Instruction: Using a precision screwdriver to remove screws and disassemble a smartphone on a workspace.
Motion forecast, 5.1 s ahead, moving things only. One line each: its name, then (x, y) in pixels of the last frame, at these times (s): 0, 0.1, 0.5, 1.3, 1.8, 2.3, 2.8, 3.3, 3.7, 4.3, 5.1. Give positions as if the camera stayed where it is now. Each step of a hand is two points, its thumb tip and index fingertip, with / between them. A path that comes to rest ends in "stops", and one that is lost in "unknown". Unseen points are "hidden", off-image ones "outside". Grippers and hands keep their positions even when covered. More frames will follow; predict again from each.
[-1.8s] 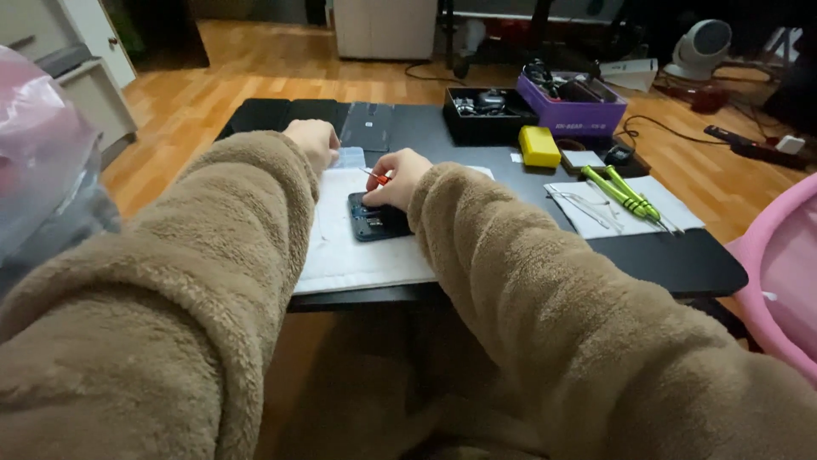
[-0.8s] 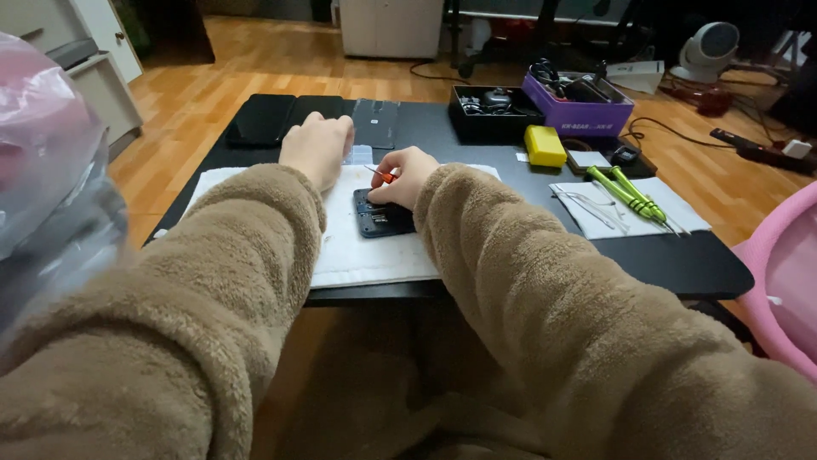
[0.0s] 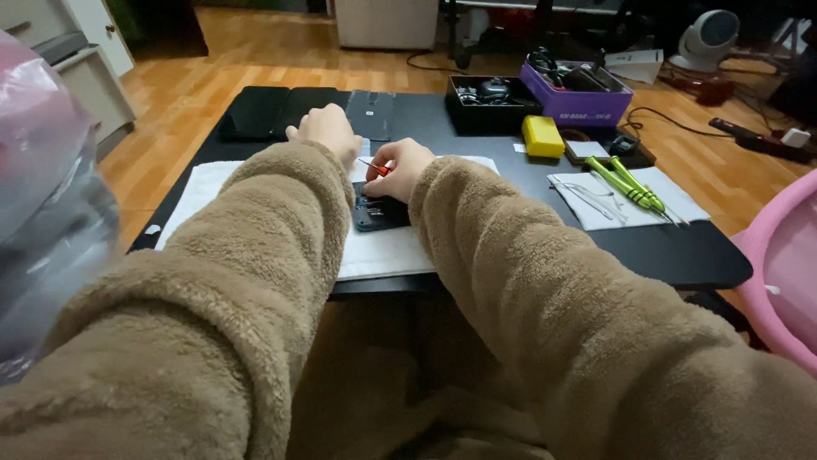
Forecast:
red precision screwdriver: (380, 169) (381, 168) (381, 172) (381, 171) (374, 166) (419, 172) (382, 163) (352, 159) (384, 103) (382, 102) (362, 91)
smartphone with back cover off: (383, 211) (385, 212) (394, 213) (390, 211) (363, 203) (283, 226) stops
left hand: (356, 141)/(346, 139) (347, 143)/(344, 142) (358, 119)/(357, 120) (369, 126)/(375, 123) (326, 145)/(328, 133) (327, 155)/(334, 142) (342, 158)/(343, 146) (324, 148)/(324, 137) (317, 143)/(321, 136) (320, 144)/(326, 135) (346, 166)/(349, 151)
right hand: (365, 192)/(364, 177) (366, 191)/(364, 177) (370, 189)/(368, 175) (364, 191)/(365, 178) (363, 187)/(361, 166) (412, 140)/(391, 136) (404, 163)/(386, 131) (339, 148)/(359, 136) (357, 96)/(343, 118) (359, 99)/(343, 118) (336, 112)/(339, 124)

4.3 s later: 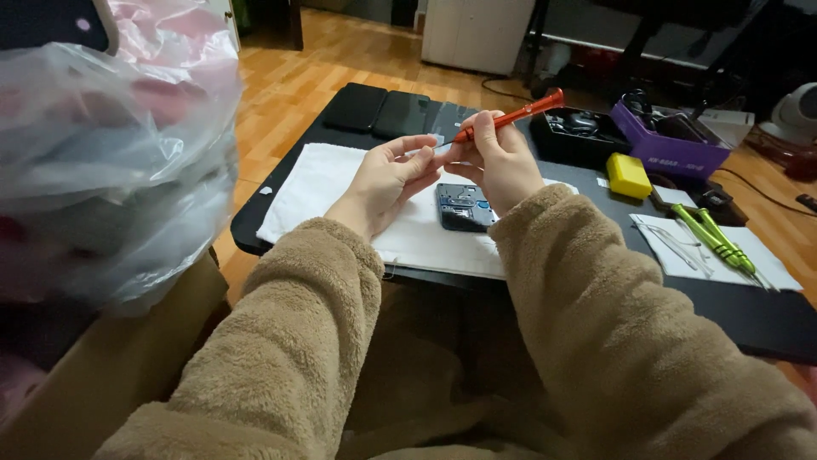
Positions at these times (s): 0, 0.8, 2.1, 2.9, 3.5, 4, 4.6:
red precision screwdriver: (503, 120) (487, 108) (469, 134) (471, 133) (479, 136) (471, 135) (471, 133)
smartphone with back cover off: (470, 210) (470, 210) (470, 210) (478, 213) (483, 215) (488, 213) (459, 209)
left hand: (434, 148)/(437, 141) (448, 172)/(453, 158) (421, 182)/(447, 172) (442, 192)/(452, 172) (452, 201)/(444, 177) (450, 204)/(444, 178) (441, 190)/(458, 179)
right hand: (483, 113)/(462, 128) (460, 122)/(457, 133) (450, 161)/(449, 162) (444, 164)/(448, 167) (451, 149)/(450, 173) (462, 179)/(450, 163) (448, 154)/(467, 165)

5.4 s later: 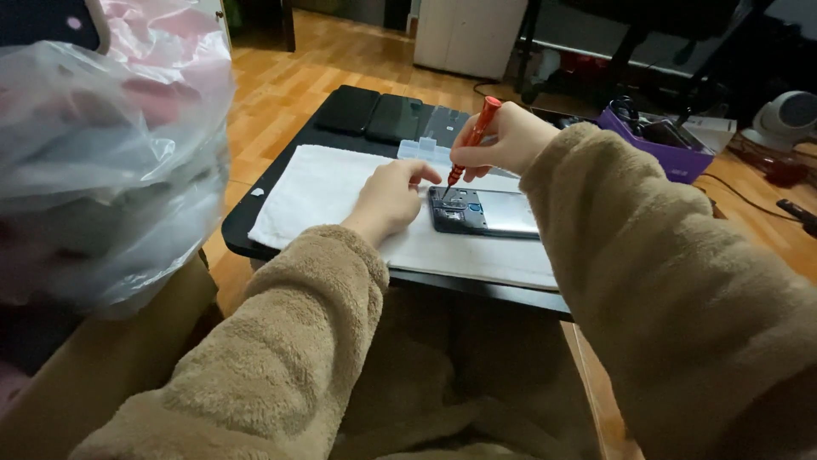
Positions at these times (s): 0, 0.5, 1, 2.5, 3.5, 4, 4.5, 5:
smartphone with back cover off: (490, 213) (469, 214) (476, 214) (492, 214) (476, 215) (471, 213) (487, 214) (467, 214)
left hand: (415, 189)/(443, 182) (415, 191)/(438, 188) (420, 192)/(438, 188) (408, 199)/(440, 197) (408, 197)/(441, 195) (425, 192)/(442, 183) (467, 233)/(440, 165) (464, 234)/(443, 164)
right hand: (449, 160)/(452, 157) (443, 155)/(456, 166) (440, 161)/(453, 172) (443, 168)/(453, 157) (443, 159)/(463, 167) (442, 154)/(460, 166) (450, 162)/(456, 163) (441, 153)/(455, 174)

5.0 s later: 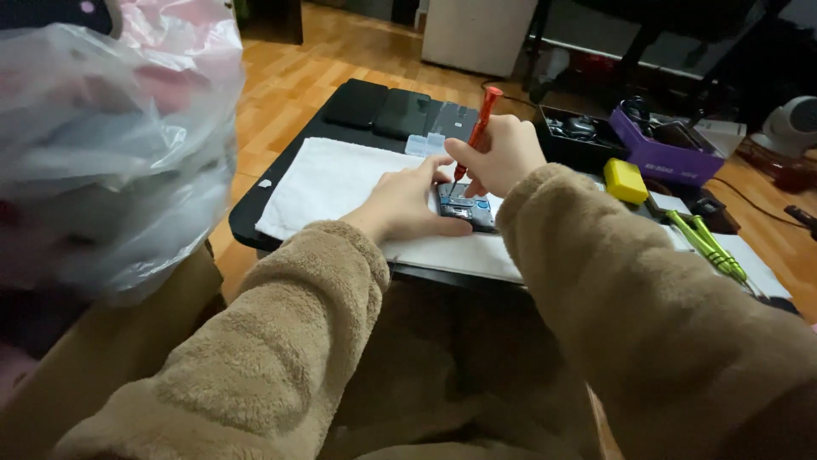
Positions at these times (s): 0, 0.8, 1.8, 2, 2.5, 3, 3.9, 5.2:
red precision screwdriver: (476, 134) (466, 134) (535, 153) (541, 141) (550, 145) (538, 201) (510, 194) (536, 173)
smartphone with back cover off: (475, 211) (487, 211) (504, 199) (503, 191) (499, 192) (485, 224) (484, 229) (500, 236)
left hand: (471, 232)/(451, 161) (471, 234)/(459, 177) (469, 230)/(477, 152) (467, 218)/(475, 135) (456, 184)/(451, 143) (456, 235)/(470, 207) (455, 210)/(461, 187) (452, 265)/(460, 192)
right hand: (450, 148)/(464, 170) (442, 164)/(457, 167) (507, 186)/(531, 170) (509, 180)/(535, 162) (511, 195)/(533, 186) (508, 242)/(510, 216) (487, 264)/(491, 206) (527, 277)/(530, 203)

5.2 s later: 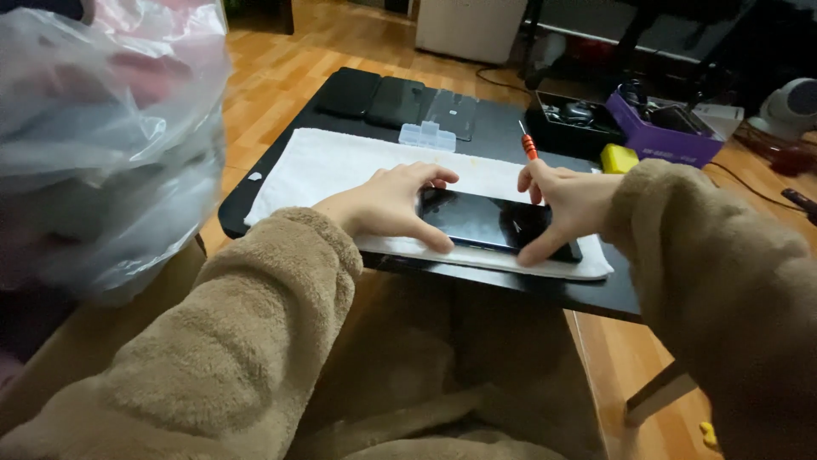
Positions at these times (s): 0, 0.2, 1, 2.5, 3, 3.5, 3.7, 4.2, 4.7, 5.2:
red precision screwdriver: (532, 160) (553, 164) (517, 164) (536, 146) (539, 144) (539, 144) (537, 143) (512, 154) (516, 176) (575, 123)
smartphone with back cover off: (497, 225) (497, 224) (498, 223) (503, 193) (508, 185) (511, 184) (511, 186) (496, 200) (488, 200) (505, 163)
left hand: (447, 256)/(455, 181) (447, 256)/(455, 180) (451, 242)/(454, 170) (475, 208)/(455, 85) (492, 190)/(463, 75) (496, 189)/(476, 99) (497, 186)/(468, 122) (453, 219)/(439, 132) (454, 217)/(444, 167) (448, 157)/(436, 166)
right hand: (524, 266)/(526, 191) (545, 268)/(545, 198) (503, 259)/(505, 195) (517, 199)/(501, 163) (525, 189)/(512, 155) (532, 189)/(514, 155) (528, 188)/(511, 158) (505, 231)/(495, 173) (505, 246)/(500, 182) (553, 163)/(566, 164)

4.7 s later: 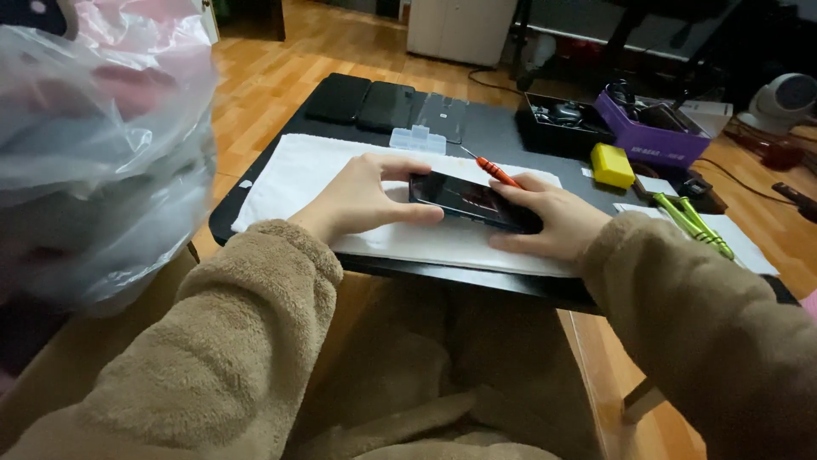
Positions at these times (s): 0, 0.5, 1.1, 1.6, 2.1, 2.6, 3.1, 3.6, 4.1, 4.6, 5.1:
red precision screwdriver: (504, 178) (561, 123) (567, 117) (520, 149) (516, 152) (515, 154) (513, 153) stops
smartphone with back cover off: (477, 202) (493, 164) (478, 206) (468, 211) stops
left hand: (442, 219)/(432, 170) (436, 160)/(425, 169) (418, 171)/(407, 205) (400, 153)/(409, 156) (396, 148)/(406, 144) (395, 141)/(421, 139) (396, 129)/(411, 131) (388, 139)/(407, 150) (409, 147)/(411, 156) (414, 155)/(406, 142) (414, 152)/(414, 145)
right hand: (495, 247)/(489, 184) (540, 163)/(553, 164) (522, 145)/(533, 109) (564, 114)/(508, 132) (552, 113)/(497, 140) (548, 114)/(497, 142) (538, 114)/(495, 143) (530, 119)/(493, 147) (526, 119)/(492, 146) stops

